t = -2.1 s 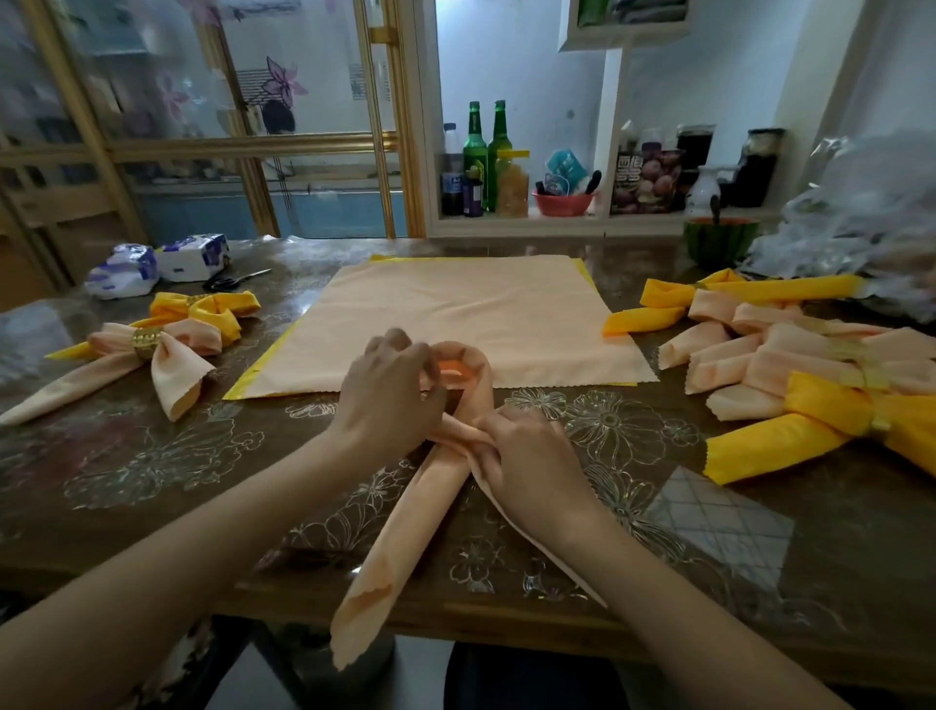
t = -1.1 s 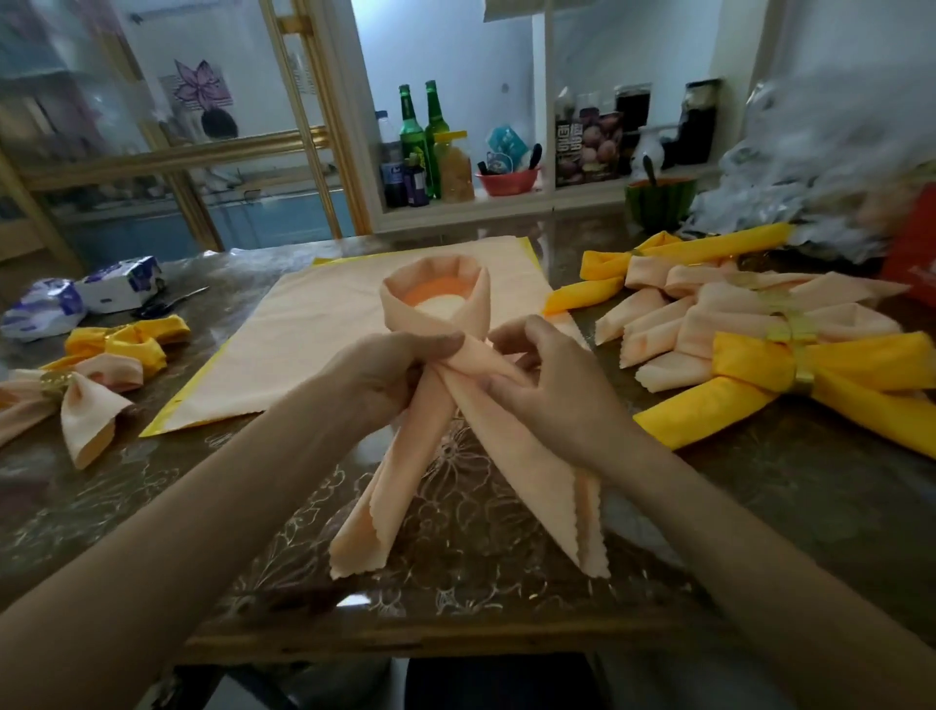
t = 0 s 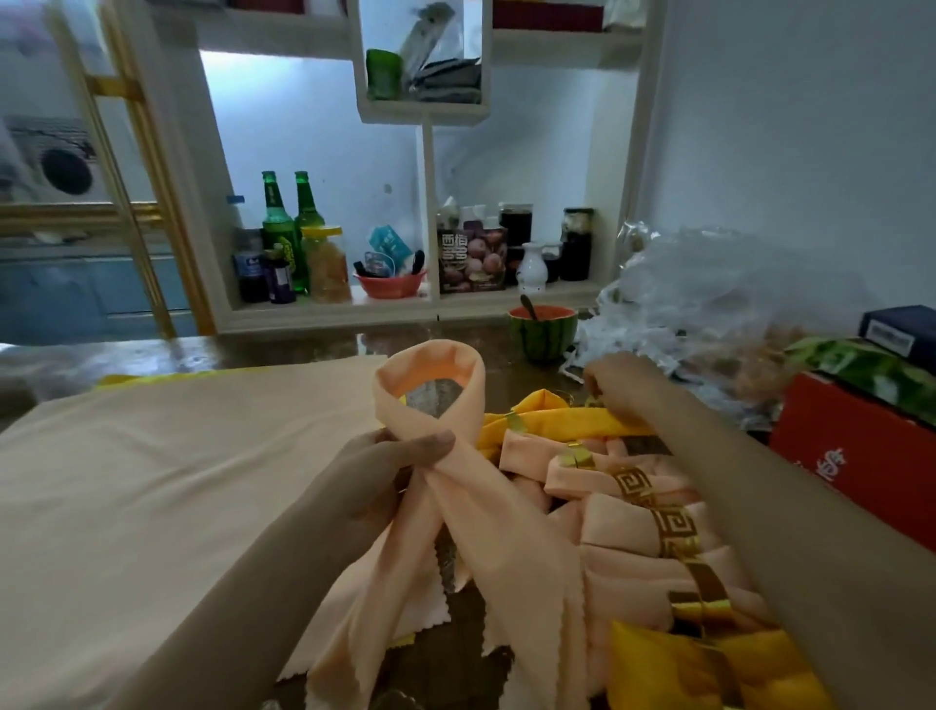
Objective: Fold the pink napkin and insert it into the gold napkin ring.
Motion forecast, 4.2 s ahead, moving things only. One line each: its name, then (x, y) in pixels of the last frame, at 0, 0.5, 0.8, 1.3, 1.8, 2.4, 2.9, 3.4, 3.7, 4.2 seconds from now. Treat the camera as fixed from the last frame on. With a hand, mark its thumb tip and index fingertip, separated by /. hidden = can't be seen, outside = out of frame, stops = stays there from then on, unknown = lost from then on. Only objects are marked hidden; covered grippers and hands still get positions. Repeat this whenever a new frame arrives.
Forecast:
pink cloth napkin: (446, 471) (331, 502) (273, 526) (136, 585) (173, 670) (161, 673) (127, 674) (171, 629) (181, 643) (148, 657)
gold napkin ring: hidden (560, 359) (388, 433) (269, 584) (241, 610) (220, 636) (181, 606) (158, 617) (185, 591) (177, 591)
left hand: (463, 446)/(445, 425) (339, 471)/(329, 456) unknown
right hand: (601, 385)/(594, 387) (577, 351)/(584, 347) (383, 446)/(396, 442) (236, 617)/(265, 607) (227, 615)/(208, 648) (210, 650)/(206, 677) (239, 613)/(217, 640) (270, 575)/(271, 571) (244, 538)/(242, 564) (178, 613)/(161, 596)

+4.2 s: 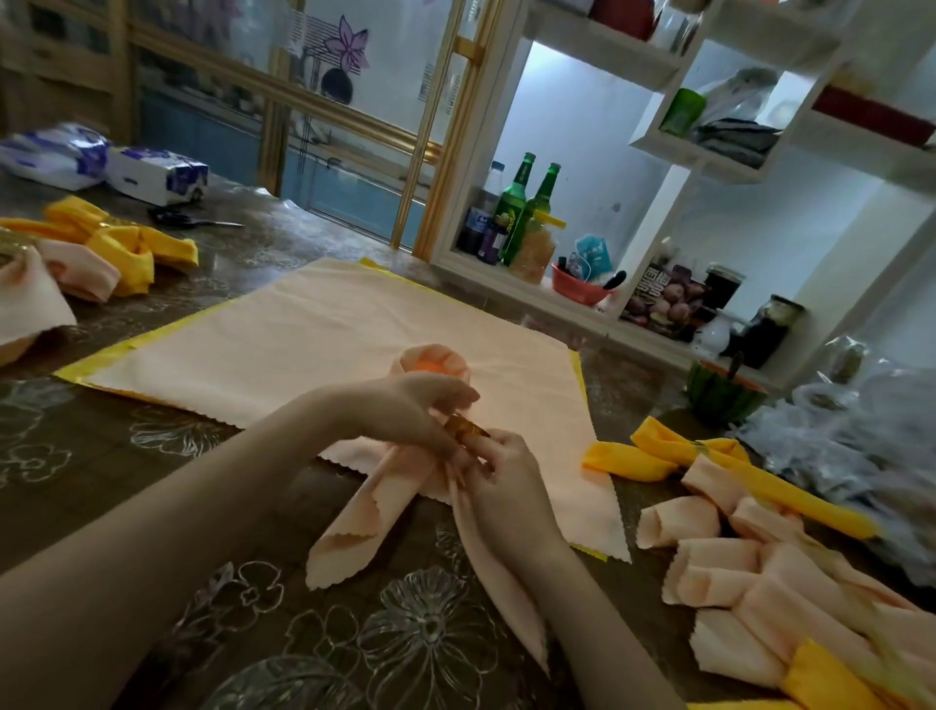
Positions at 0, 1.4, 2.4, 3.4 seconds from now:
pink cloth napkin: (431, 461) (456, 466) (489, 475) (493, 436)
gold napkin ring: (464, 430) (489, 457) (480, 442) (468, 413)
left hand: (465, 452)/(485, 397) (452, 444)/(465, 441) (490, 480)/(513, 424) (489, 439)/(503, 378)
right hand: (464, 444)/(446, 428) (467, 447)/(454, 444) (477, 448)/(473, 442) (496, 433)/(495, 419)

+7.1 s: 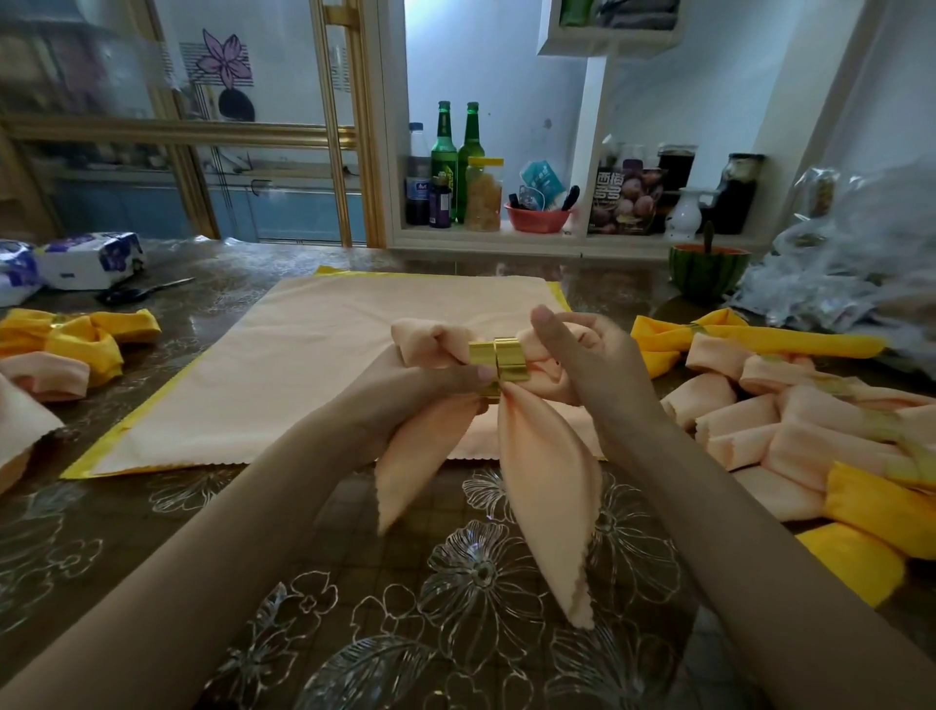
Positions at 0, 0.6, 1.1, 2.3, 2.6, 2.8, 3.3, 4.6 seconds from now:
pink cloth napkin: (500, 389) (486, 372) (499, 377) (493, 378) (503, 389) (500, 391) (319, 425) (41, 422)
gold napkin ring: (497, 359) (476, 337) (492, 337) (479, 335) (500, 355) (501, 354) (256, 398) outside
left hand: (489, 373)/(483, 350) (478, 354)/(478, 352) (487, 345)/(494, 355) (477, 340)/(480, 339) (503, 355)/(500, 349) (492, 323)/(497, 349) (227, 345)/(244, 371) outside
right hand: (530, 310)/(543, 318) (483, 384)/(483, 408) (447, 415)/(449, 410) (500, 363)/(498, 364) (520, 328)/(505, 352) (521, 329)/(509, 352) (274, 385)/(300, 409) (21, 463)/(26, 431)

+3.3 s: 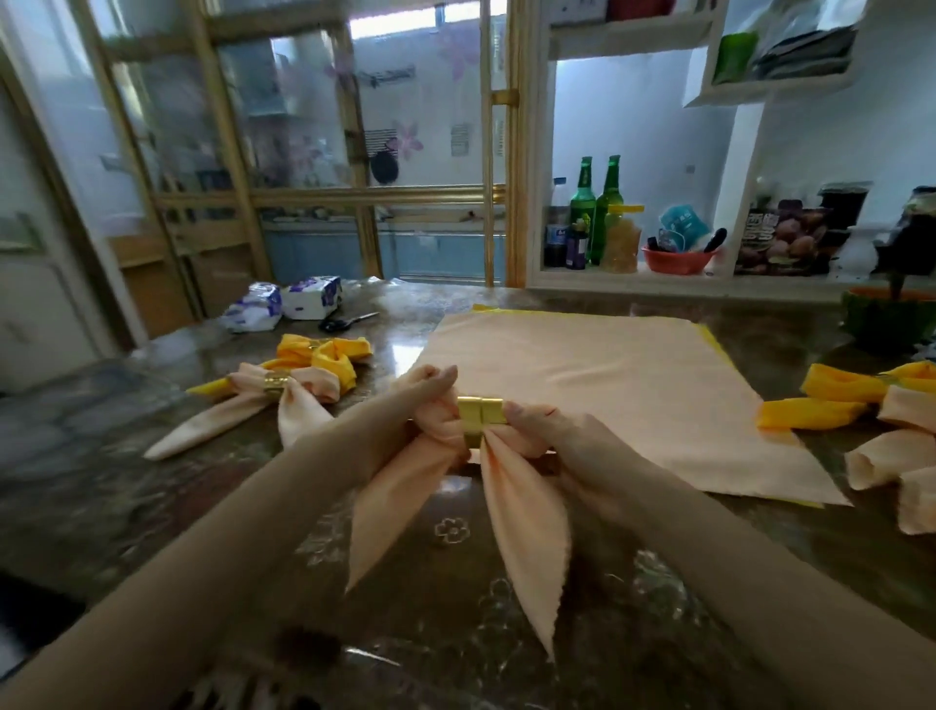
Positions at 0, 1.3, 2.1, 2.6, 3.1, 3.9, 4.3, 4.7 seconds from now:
pink cloth napkin: (483, 442) (273, 419) (241, 424) stops
gold napkin ring: (480, 414) (237, 408) stops
pink cloth napkin: (592, 381) (592, 381) (592, 381) (571, 387) (589, 391) (582, 427) (572, 503) (547, 488)
left hand: (477, 373)/(472, 393) (242, 428)/(200, 418) (563, 454)/(550, 406) (659, 469)/(660, 446) (682, 485)/(673, 445) (552, 451)/(556, 471) (495, 546)/(487, 565) (457, 393)/(445, 395)
right hand: (506, 405)/(505, 426) (315, 446)/(318, 424) (623, 472)/(618, 428) (675, 484)/(676, 459) (681, 439)/(681, 444) (730, 480)/(716, 471) (740, 573)/(734, 568) (708, 465)/(704, 406)

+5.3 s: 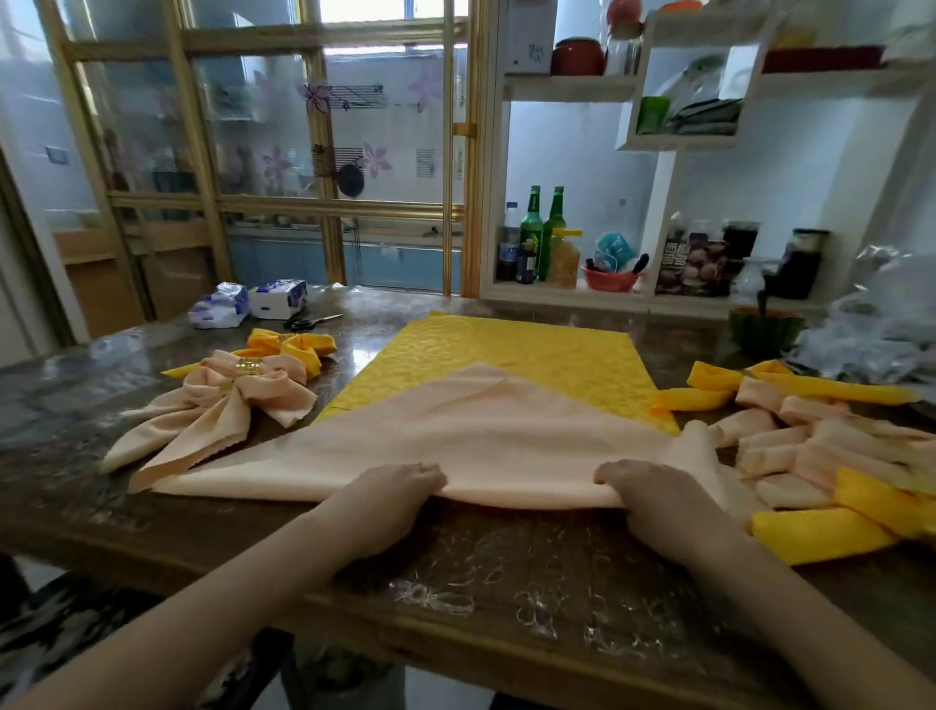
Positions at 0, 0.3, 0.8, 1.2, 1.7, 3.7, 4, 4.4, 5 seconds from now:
pink cloth napkin: (475, 439) (445, 471) (469, 483) (484, 481) (482, 480) (499, 501) (500, 496) (501, 494) (520, 495)
left hand: (421, 487)/(456, 470) (390, 531)/(378, 506) (505, 534)/(499, 481) (492, 501)/(483, 455) (469, 482)/(477, 454) (497, 376)/(492, 365) (494, 372)/(493, 358) (495, 360)/(493, 354) (500, 378)/(494, 361)
right hand: (619, 489)/(583, 465) (683, 494)/(645, 464) (772, 585)/(738, 543) (783, 593)/(743, 559) (582, 539)/(559, 537) (573, 435)/(584, 435) (581, 434)/(591, 441) (587, 441)/(600, 451) (597, 437)/(616, 439)

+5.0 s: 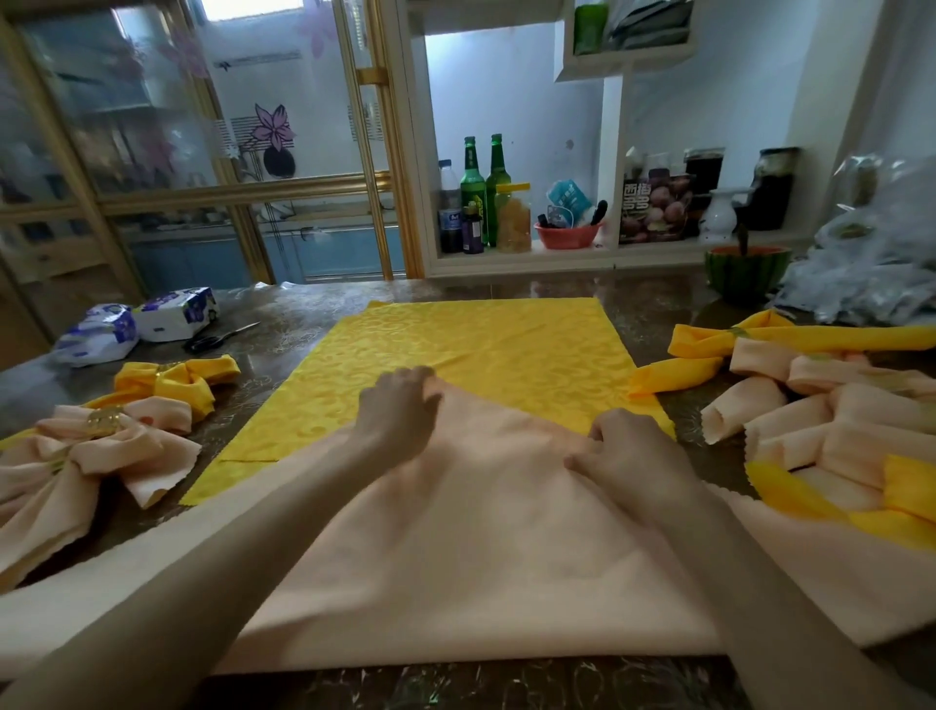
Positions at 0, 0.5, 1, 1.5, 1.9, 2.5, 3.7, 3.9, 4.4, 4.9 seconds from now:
pink cloth napkin: (475, 534) (437, 508) (404, 514) (399, 530) (429, 535) (441, 556) (434, 521) (435, 529) (435, 555) (425, 562)
left hand: (433, 382)/(426, 360) (436, 569)/(434, 496) (51, 660)/(61, 587) (319, 561)/(342, 494) (400, 635)/(372, 519) (393, 676)/(368, 511) (390, 416)/(385, 409) (387, 404)/(392, 396) (388, 423)/(397, 420) (393, 410)/(398, 415)
right hand: (564, 444)/(589, 440) (410, 538)/(397, 493) (404, 576)/(396, 512) (344, 614)/(359, 545) (504, 603)/(513, 515) (676, 556)/(658, 491) (479, 423)/(490, 420) (486, 408)/(479, 410) (487, 410)/(471, 419) (438, 423)/(446, 408)

